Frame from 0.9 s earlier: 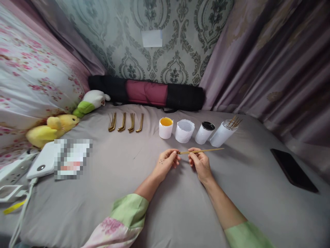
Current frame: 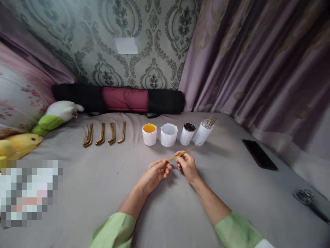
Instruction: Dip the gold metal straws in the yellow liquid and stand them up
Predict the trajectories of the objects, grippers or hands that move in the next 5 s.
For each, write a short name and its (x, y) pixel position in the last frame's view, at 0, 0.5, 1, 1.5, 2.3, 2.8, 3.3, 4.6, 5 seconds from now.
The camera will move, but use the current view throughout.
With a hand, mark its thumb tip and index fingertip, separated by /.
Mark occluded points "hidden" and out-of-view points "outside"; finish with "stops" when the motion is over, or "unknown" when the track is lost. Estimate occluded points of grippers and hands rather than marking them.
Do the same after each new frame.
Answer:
gold metal straw: (183, 152) (182, 154) (183, 153) (182, 154) (184, 154) (183, 154) (183, 154) (234, 124) (235, 117)
right hand: (177, 157)/(177, 155) (179, 157)/(177, 155) (183, 153)/(182, 152) (194, 147)/(191, 147) (202, 144)/(198, 145) (202, 145)/(198, 146) (202, 144)/(199, 145) (267, 115)/(263, 116) (274, 104)/(266, 105)

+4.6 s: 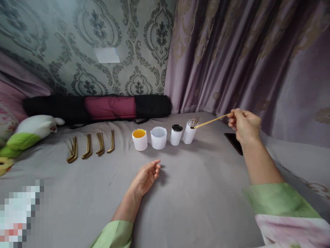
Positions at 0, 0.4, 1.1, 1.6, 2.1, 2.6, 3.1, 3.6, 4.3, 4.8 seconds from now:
gold metal straw: (212, 121) (212, 114) (203, 113) (195, 118) (193, 120) stops
right hand: (235, 110)/(232, 111) (238, 101)/(233, 102) (215, 99)/(212, 102) (200, 104)/(198, 106) (196, 109)/(193, 110) (196, 111)/(193, 112) (195, 112)/(193, 113) stops

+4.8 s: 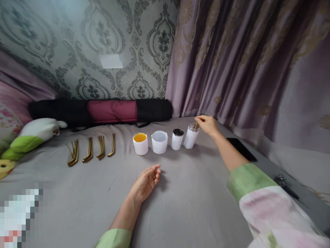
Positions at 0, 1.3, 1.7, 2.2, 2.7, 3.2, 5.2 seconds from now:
left hand: (156, 168)/(159, 166) (156, 167)/(159, 165) (156, 168)/(159, 166) (156, 168)/(159, 166) (154, 169)/(156, 166) (154, 168)/(156, 167) (152, 165)/(153, 165)
right hand: (197, 119)/(195, 118) (202, 118)/(199, 117) (211, 120)/(207, 119) (211, 134)/(207, 134) (191, 147)/(187, 149) (174, 150)/(172, 154) (170, 155)/(168, 158)

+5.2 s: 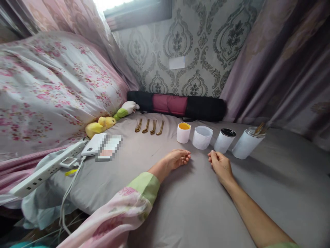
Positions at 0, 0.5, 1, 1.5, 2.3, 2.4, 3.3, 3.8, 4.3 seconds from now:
left hand: (189, 154)/(190, 153) (179, 144)/(178, 145) (168, 138)/(168, 138) (160, 135)/(161, 134) stops

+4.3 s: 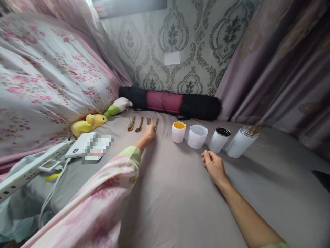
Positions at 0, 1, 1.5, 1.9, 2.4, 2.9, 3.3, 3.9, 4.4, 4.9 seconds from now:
gold metal straw: hidden hidden (156, 125) (158, 126) (160, 128) (162, 130) (165, 135) (169, 140) (168, 136) (177, 129)

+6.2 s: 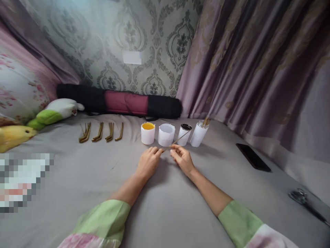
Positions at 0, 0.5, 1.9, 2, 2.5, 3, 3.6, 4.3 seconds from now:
gold metal straw: (176, 141) (179, 145) stops
left hand: (159, 156)/(164, 151) (160, 157)/(163, 152) (160, 154)/(162, 153) (160, 153)/(162, 153) (164, 153)/(166, 154) (165, 157)/(167, 156) stops
right hand: (172, 151)/(171, 148) (174, 147)/(171, 147) (177, 146)/(174, 147) (178, 145)/(175, 147) (178, 146)/(175, 147) (177, 146)/(175, 149) (178, 147)/(175, 149) (188, 142)/(184, 144)

